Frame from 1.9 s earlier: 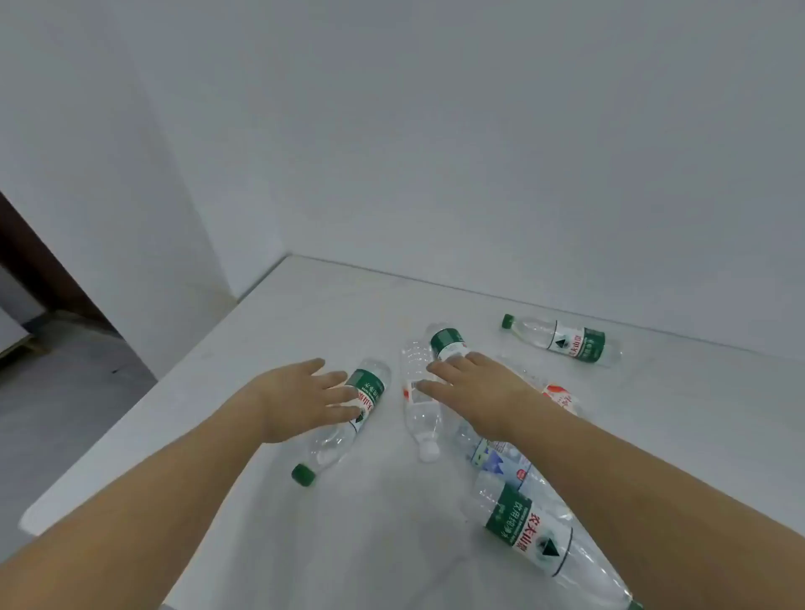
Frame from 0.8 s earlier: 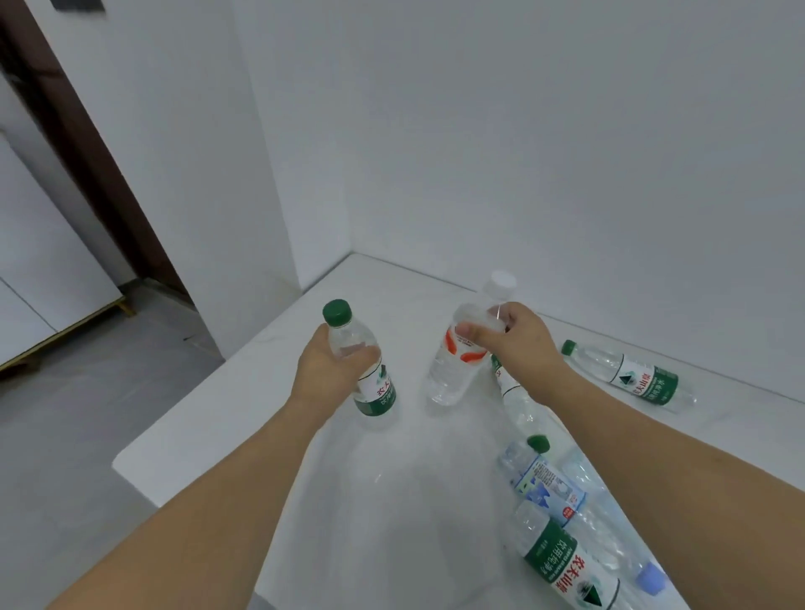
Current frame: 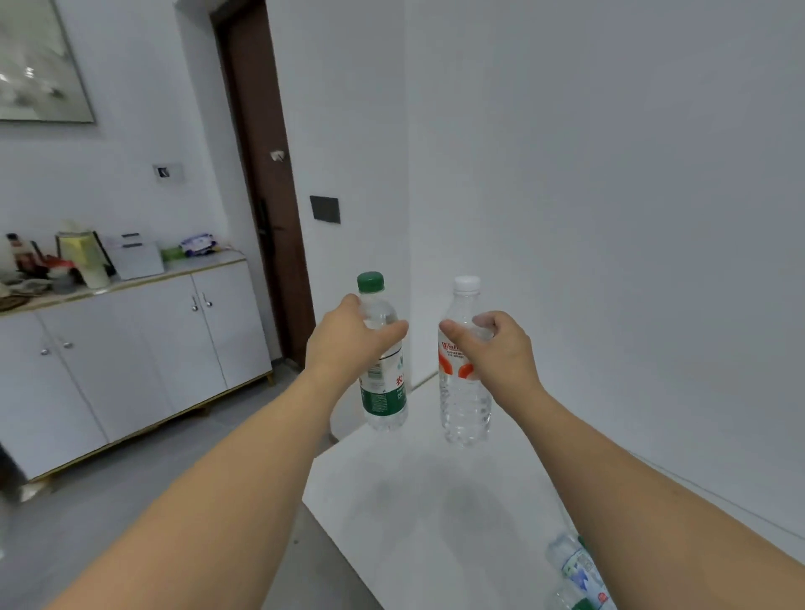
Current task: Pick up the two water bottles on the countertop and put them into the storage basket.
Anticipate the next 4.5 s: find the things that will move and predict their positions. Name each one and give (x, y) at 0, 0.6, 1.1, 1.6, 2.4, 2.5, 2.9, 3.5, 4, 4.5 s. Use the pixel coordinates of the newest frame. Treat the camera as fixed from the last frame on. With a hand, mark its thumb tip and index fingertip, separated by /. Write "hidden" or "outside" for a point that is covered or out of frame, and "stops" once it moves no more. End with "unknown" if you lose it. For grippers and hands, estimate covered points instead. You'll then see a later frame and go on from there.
green-capped water bottle: (381, 355) outside outside outside outside outside (28, 224) (63, 198) (77, 185) (105, 202)
white-capped bottle with red label: (464, 363) (128, 368) (47, 343) (86, 284) (69, 246) (66, 241) (83, 226) (104, 204) (113, 196) (126, 206)
left hand: (403, 320)/(372, 312) (13, 331)/outside outside outside (15, 231)/outside (14, 225)/outside (48, 213)/(34, 215) (77, 188)/(66, 191) (89, 177)/(78, 178) (111, 197)/(100, 199)
right hand: (445, 321)/(471, 318) (74, 319)/(149, 307) outside/(75, 289) (52, 250)/(103, 255) (48, 223)/(87, 230) (48, 218)/(86, 226) (70, 206)/(98, 207) (98, 189)/(117, 193) (109, 185)/(123, 191) (119, 199)/(132, 203)

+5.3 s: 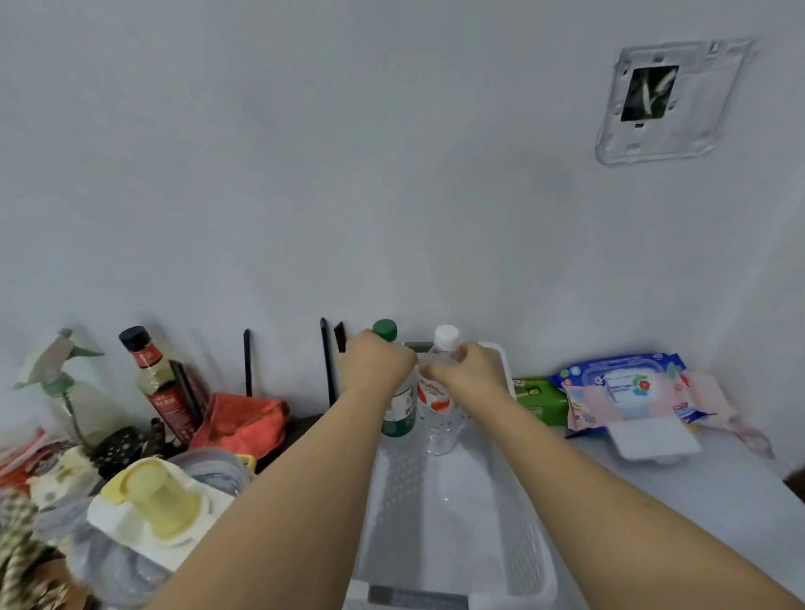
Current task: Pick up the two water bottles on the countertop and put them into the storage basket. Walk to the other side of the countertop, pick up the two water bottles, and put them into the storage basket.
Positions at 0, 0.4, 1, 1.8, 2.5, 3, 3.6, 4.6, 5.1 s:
green-capped water bottle: (396, 392) (395, 396) (408, 447) hidden hidden hidden hidden hidden hidden
white-capped bottle with red label: (439, 395) (434, 396) (437, 421) hidden hidden hidden hidden hidden hidden
left hand: (403, 353)/(387, 350) (386, 351)/(385, 351) (474, 285)/(462, 262) unknown
right hand: (423, 367)/(444, 354) (412, 374)/(431, 352) (574, 341)/(592, 311) unknown

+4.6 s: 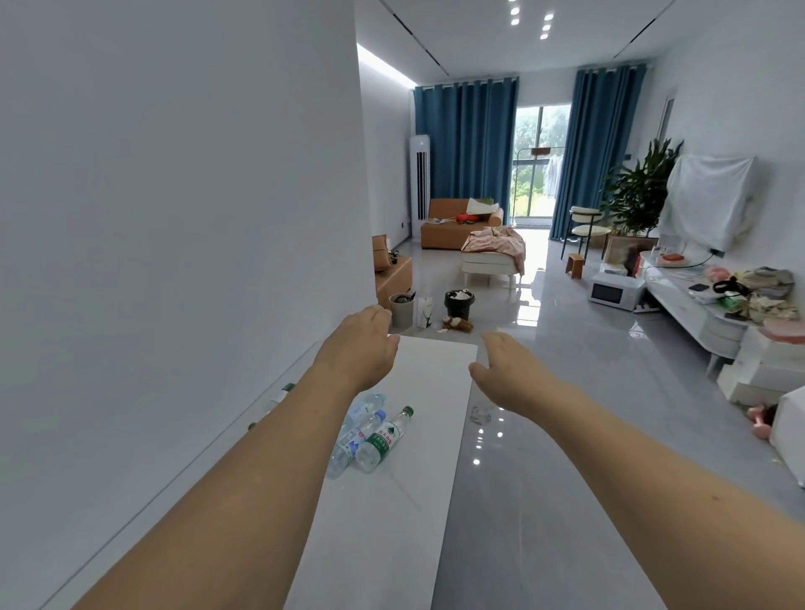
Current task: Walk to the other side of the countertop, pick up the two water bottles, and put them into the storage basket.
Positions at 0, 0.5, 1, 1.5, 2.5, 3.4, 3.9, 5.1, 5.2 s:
blue-capped water bottle: (352, 444) (352, 444) (352, 444) (352, 444) (363, 442) (307, 411) (211, 474) hidden hidden
green-capped water bottle: (384, 439) (384, 439) (384, 439) (384, 439) (389, 439) (364, 377) (290, 406) hidden hidden
left hand: (394, 332)/(388, 315) (424, 297)/(415, 287) (372, 310)/(359, 299) (365, 371)/(358, 370) (363, 424)/(358, 424) (335, 378)/(310, 382) (273, 405)/(225, 427) unknown
right hand: (475, 360)/(485, 334) (484, 310)/(488, 301) (431, 313)/(431, 311) (412, 363)/(412, 368) (394, 411)/(394, 415) (348, 342)/(347, 345) (276, 357)/(264, 367) unknown

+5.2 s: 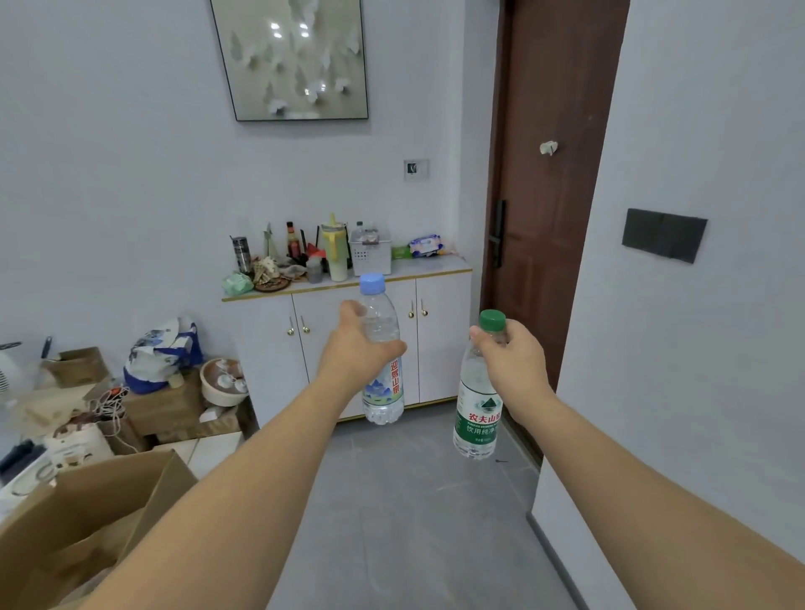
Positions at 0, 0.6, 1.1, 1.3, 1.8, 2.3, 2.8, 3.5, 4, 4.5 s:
blue-capped water bottle: (380, 352) (368, 288) (347, 258) (350, 256) (357, 236) (357, 218) (358, 206) (365, 217) (371, 231) (368, 238)
green-capped water bottle: (481, 387) (440, 309) (396, 267) (397, 259) (404, 236) (393, 219) (390, 204) (384, 218) (384, 234) (383, 234)
left hand: (405, 343)/(368, 311) (387, 276)/(360, 256) (358, 246)/(338, 230) (361, 244)/(344, 230) (369, 224)/(352, 214) (366, 208)/(353, 200) (367, 196)/(354, 190) (374, 207)/(362, 202) (378, 222)/(370, 216) (376, 229)/(368, 223)
right hand: (473, 325)/(479, 327) (431, 263)/(436, 264) (391, 229)/(396, 232) (392, 226)/(395, 227) (399, 207)/(400, 210) (390, 196)/(392, 197) (389, 183)/(392, 184) (379, 202)/(382, 201) (379, 225)/(381, 223) (379, 225)/(380, 223)

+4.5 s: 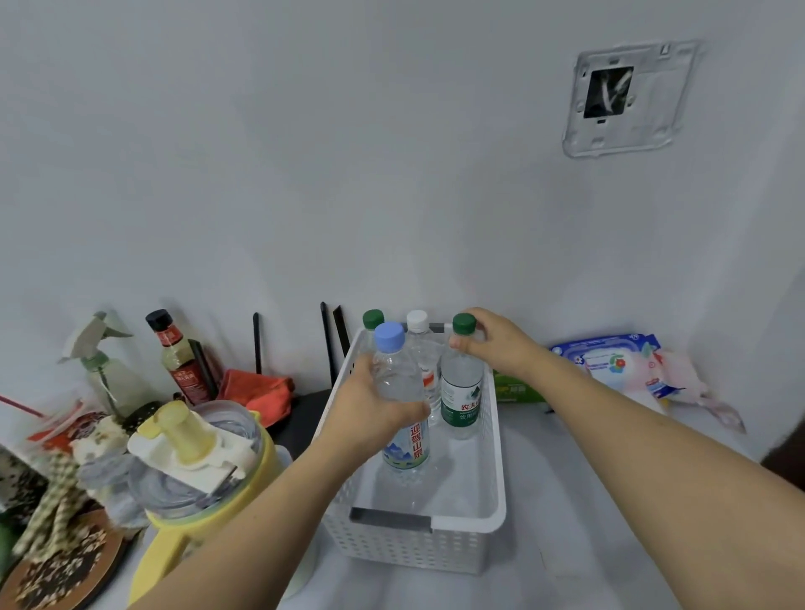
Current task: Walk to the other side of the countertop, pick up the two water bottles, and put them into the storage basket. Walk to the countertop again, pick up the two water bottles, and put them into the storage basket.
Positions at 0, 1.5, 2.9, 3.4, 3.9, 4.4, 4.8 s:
blue-capped water bottle: (400, 399) (458, 396) hidden hidden hidden hidden hidden
green-capped water bottle: (462, 379) (467, 336) hidden hidden hidden hidden hidden
left hand: (428, 410)/(398, 354) (485, 422)/(458, 383) unknown
right hand: (447, 341)/(451, 324) (495, 367)/(484, 349) unknown

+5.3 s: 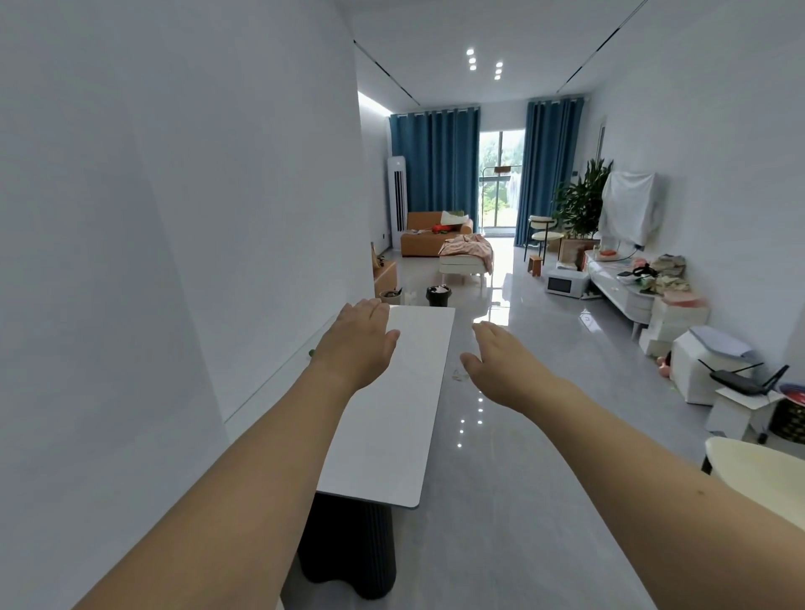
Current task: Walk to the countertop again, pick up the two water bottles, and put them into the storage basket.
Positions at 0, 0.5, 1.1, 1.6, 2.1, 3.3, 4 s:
left hand: (394, 327)/(384, 299) (410, 281)/(404, 266) (459, 251)/(454, 242) (479, 240)/(474, 232) (482, 226)/(477, 223) (478, 219)/(474, 215) (394, 235)/(381, 233)
right hand: (466, 352)/(475, 335) (464, 295)/(472, 282) (499, 260)/(503, 252) (512, 246)/(515, 243) (512, 233)/(516, 230) (502, 222)/(505, 220) (408, 233)/(399, 230)

